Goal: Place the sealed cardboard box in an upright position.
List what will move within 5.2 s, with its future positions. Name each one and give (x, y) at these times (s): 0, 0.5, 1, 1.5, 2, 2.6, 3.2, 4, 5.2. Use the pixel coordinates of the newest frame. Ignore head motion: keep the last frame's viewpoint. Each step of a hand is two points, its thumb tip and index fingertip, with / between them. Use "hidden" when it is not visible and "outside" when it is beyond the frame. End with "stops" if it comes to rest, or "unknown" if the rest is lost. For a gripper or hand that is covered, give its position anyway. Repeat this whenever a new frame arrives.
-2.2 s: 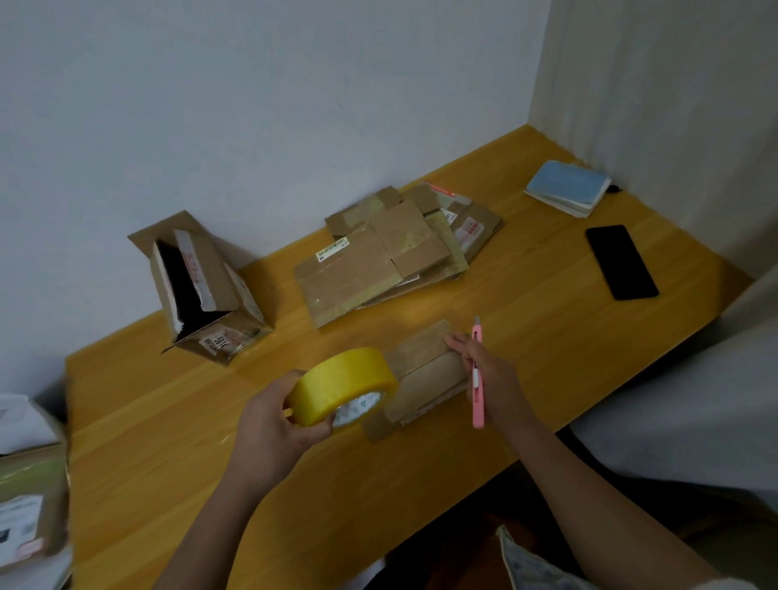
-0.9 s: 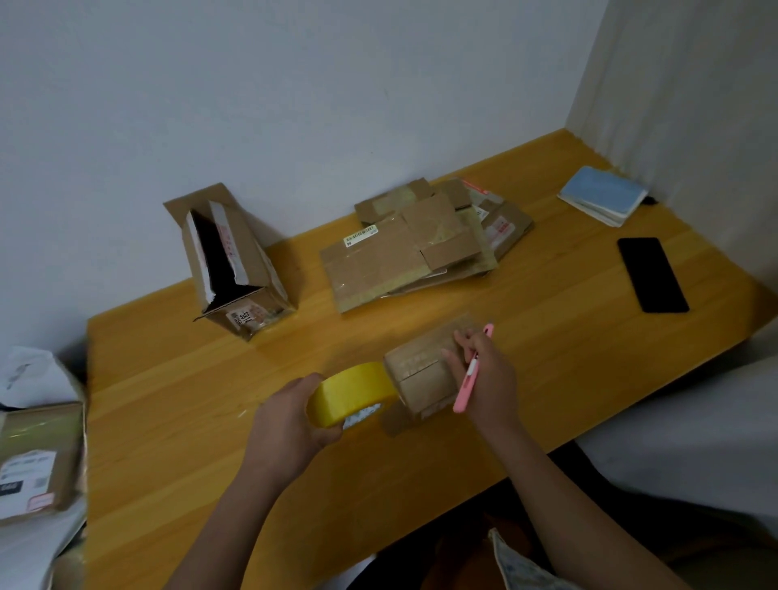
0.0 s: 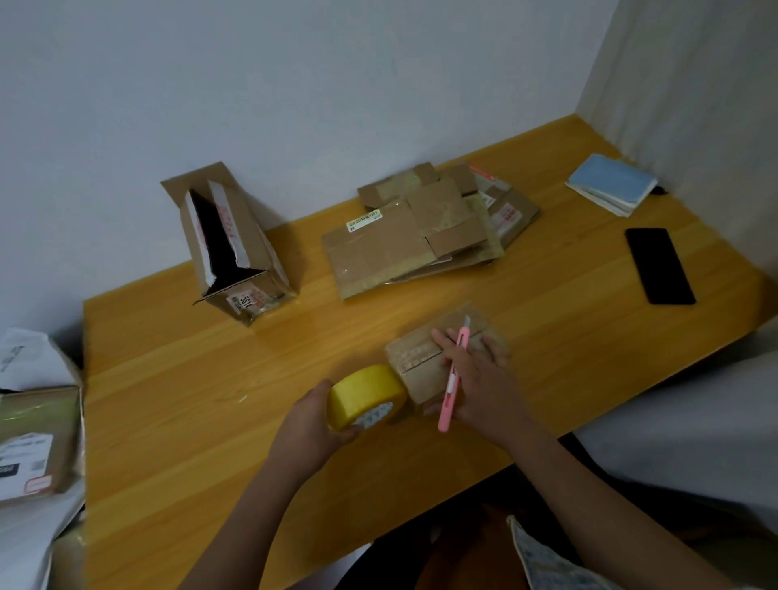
small closed cardboard box: (442, 356) (443, 358) (440, 345) (440, 343) (436, 332) stops
yellow tape roll: (367, 399) (367, 408) (349, 451) (353, 450) (357, 434) (366, 424) (367, 425) (365, 425) (316, 433)
pink utility knife: (455, 376) (448, 383) (440, 374) (431, 367) (429, 357) (453, 365) (446, 396) (437, 381) (348, 402)
left hand: (364, 424)/(340, 389) (379, 382)/(364, 378) (377, 392)/(362, 380) (382, 403)/(378, 404) (371, 384)/(370, 378) (372, 376)/(374, 379) (364, 375)/(368, 381) (365, 372)/(368, 380) (299, 487)/(257, 409)
right hand: (420, 413)/(437, 337) (413, 411)/(427, 352) (408, 397)/(428, 326) (393, 369)/(427, 321) (392, 364)/(425, 309) (419, 352)/(428, 328) (411, 382)/(413, 385) (405, 376)/(405, 379) (325, 414)/(335, 400)

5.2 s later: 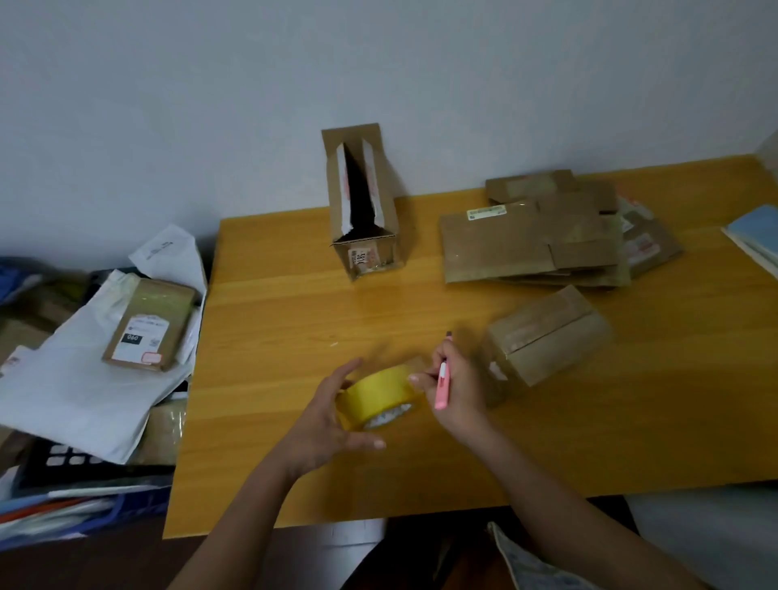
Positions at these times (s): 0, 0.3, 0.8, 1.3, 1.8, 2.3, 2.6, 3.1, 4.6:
small closed cardboard box: (546, 339) (546, 339) (546, 339) (546, 339) (558, 332) (529, 338) (520, 340) stops
yellow tape roll: (378, 398) (343, 403) (344, 392) (352, 389) (319, 381) stops
pink utility knife: (444, 378) (415, 380) (404, 362) (414, 353) (490, 337) (594, 379) (582, 386) (573, 389) (601, 419)
left hand: (383, 438)/(358, 356) (323, 428)/(307, 388) (338, 404)/(335, 352) (354, 393)/(356, 345) (403, 352)/(395, 331) (494, 378)/(526, 343) (508, 389)/(526, 362) (520, 384)/(521, 363) (502, 324)/(484, 282)
right hand: (416, 382)/(434, 372) (379, 387)/(402, 376) (385, 369)/(398, 359) (391, 373)/(417, 332) (457, 344)/(478, 329) (566, 372)/(572, 365) (554, 376)/(563, 378) (532, 387)/(551, 338) (577, 393)/(592, 408)

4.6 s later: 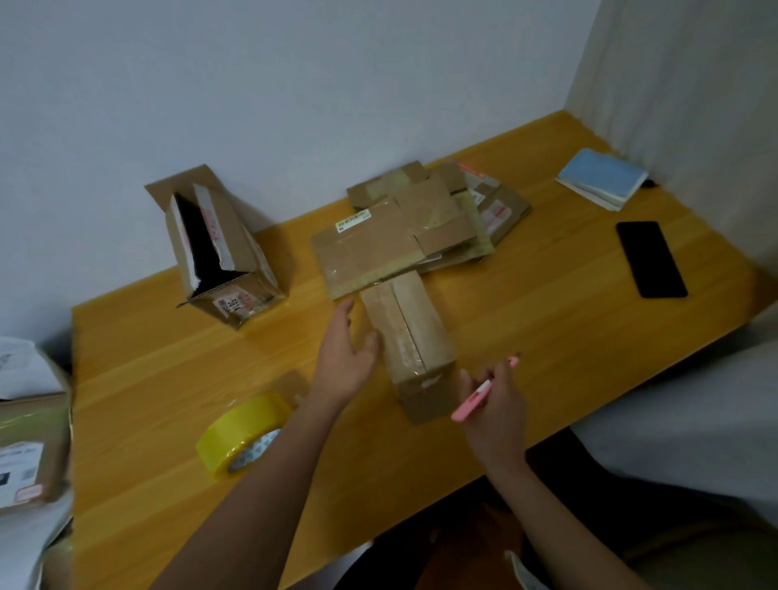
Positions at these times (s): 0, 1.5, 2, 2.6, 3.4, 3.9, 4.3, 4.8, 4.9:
small closed cardboard box: (408, 333) (409, 335) (412, 332) (402, 348) stops
yellow tape roll: (244, 435) (244, 435) (244, 435) (244, 435) (274, 444) (272, 445) (272, 443) (269, 463) (271, 455)
pink utility knife: (484, 389) (457, 316) (474, 322) (464, 322) (299, 406) (295, 407) (285, 398) (274, 386) (283, 379)
left hand: (376, 329)/(351, 294) (382, 320)/(365, 320) (370, 326)/(363, 321) (342, 347)/(322, 314) (218, 462)/(220, 450) (201, 458)/(208, 445) (199, 457)/(208, 442) (197, 459)/(214, 469) (201, 452)/(216, 467)
right hand: (459, 372)/(472, 382) (425, 315)/(450, 303) (451, 304)/(465, 315) (441, 316)/(454, 317) (308, 416)/(289, 408) (280, 399)/(280, 404) (266, 404)/(282, 415) (255, 385)/(274, 396) (261, 380)/(279, 394)

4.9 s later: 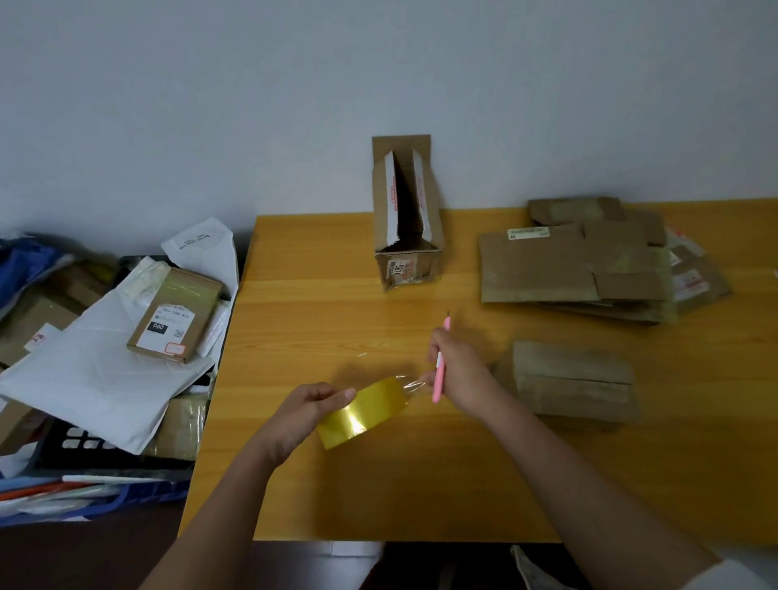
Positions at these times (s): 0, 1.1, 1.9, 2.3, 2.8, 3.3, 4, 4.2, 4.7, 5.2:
small closed cardboard box: (569, 383) (569, 383) (581, 392) (592, 381) (596, 384) (590, 382) (590, 382) (590, 382) (590, 382) (580, 374)
yellow tape roll: (361, 411) (541, 341) (495, 400) (515, 425) (520, 399) (515, 388) (521, 390) (519, 392) (517, 400) (520, 409)
pink utility knife: (441, 359) (672, 399) (630, 398) (665, 412) (669, 437) (655, 436) (660, 447) (652, 444) (642, 451) (636, 441)
left hand: (360, 390)/(355, 407) (566, 329)/(508, 316) (534, 374)/(522, 360) (539, 381)/(512, 404) (551, 371)/(506, 378) (543, 367)/(510, 337) (546, 369)/(510, 347) (542, 370)/(507, 348) (533, 382)/(501, 363) (532, 393)/(519, 383)
right hand: (422, 350)/(433, 370) (627, 387)/(670, 392) (603, 416)/(616, 403) (607, 404)/(659, 402) (614, 417)/(658, 426) (611, 412)/(643, 425) (624, 414)/(654, 441) (615, 413)/(648, 438) (605, 418)/(637, 443) (604, 405)/(628, 425)

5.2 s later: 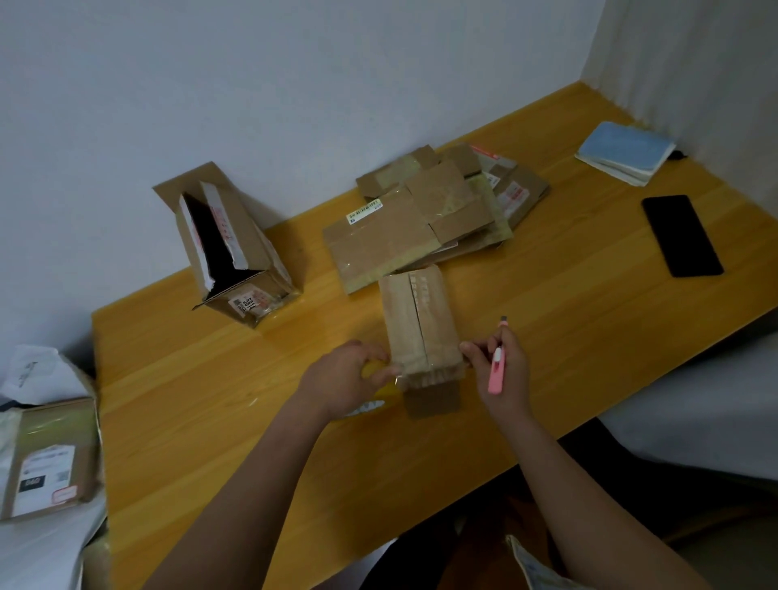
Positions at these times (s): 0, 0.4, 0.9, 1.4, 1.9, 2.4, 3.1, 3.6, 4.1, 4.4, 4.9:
small closed cardboard box: (421, 331) (416, 328) (408, 326) (410, 323) (413, 321) (414, 323) (408, 323) (404, 322) stops
yellow tape roll: (361, 399) (334, 405) (334, 405) (334, 405) (334, 405) (334, 405) (334, 405) (365, 425) (347, 434) (344, 437) (337, 440)
pink utility knife: (498, 362) (500, 356) (478, 372) (463, 360) (482, 352) (481, 358) (472, 357) (462, 351) (464, 346) (463, 346) (451, 359)
left hand: (398, 366)/(391, 360) (420, 379)/(387, 329) (415, 375)/(397, 317) (422, 362)/(400, 310) (420, 360)/(402, 307) (420, 359)/(399, 308) (416, 380)/(390, 308) (404, 371)/(375, 371) (382, 378)/(372, 378) (376, 383)/(375, 378) (368, 383)/(371, 389)
right hand: (465, 343)/(486, 352) (459, 341)/(492, 345) (447, 350)/(462, 362) (433, 366)/(439, 317) (464, 321)/(442, 333) (450, 344)/(447, 341) (437, 352)/(440, 333) (430, 341)/(451, 345) (431, 338)/(446, 334) (433, 342)/(444, 333) (414, 342)/(422, 335)

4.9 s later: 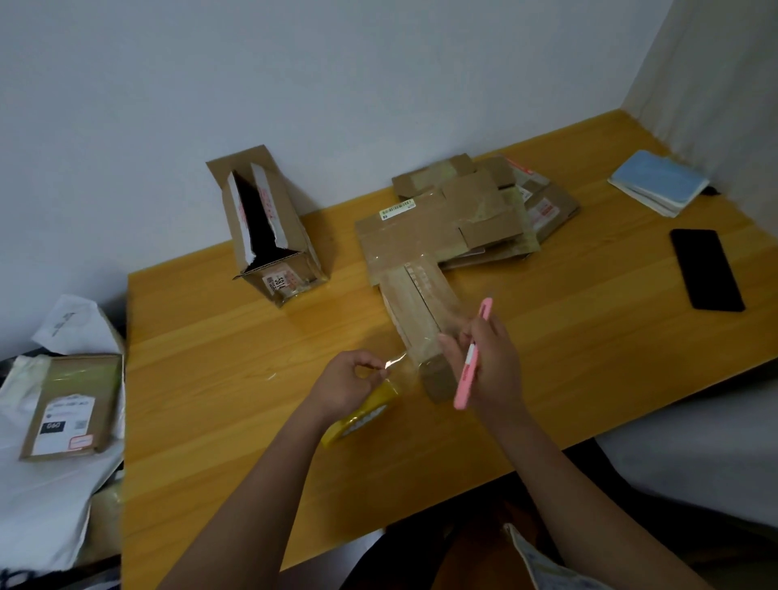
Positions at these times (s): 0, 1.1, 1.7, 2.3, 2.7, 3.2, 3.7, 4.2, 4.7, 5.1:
yellow tape roll: (360, 414) (356, 414) (355, 417) (333, 427) (316, 421) (274, 418) (299, 402) (297, 403) (262, 415) (262, 415)
pink utility knife: (473, 354) (466, 390) (449, 395) (388, 373) (341, 384) (335, 376) (342, 372) (342, 365) (431, 330) (488, 354)
left hand: (387, 370)/(390, 376) (378, 365)/(382, 377) (377, 363)/(380, 378) (344, 376)/(350, 390) (316, 424)/(296, 364) (242, 450)/(228, 408) (265, 404)/(262, 371) (267, 408)/(260, 377) (314, 373)/(319, 337) (409, 350)/(418, 290)
right hand: (440, 334)/(448, 329) (422, 378)/(419, 389) (415, 386)/(413, 396) (350, 373)/(364, 369) (327, 386)/(331, 396) (306, 388)/(317, 376) (338, 364)/(337, 370) (327, 385)/(341, 349) (410, 338)/(414, 310) (468, 360)/(480, 344)

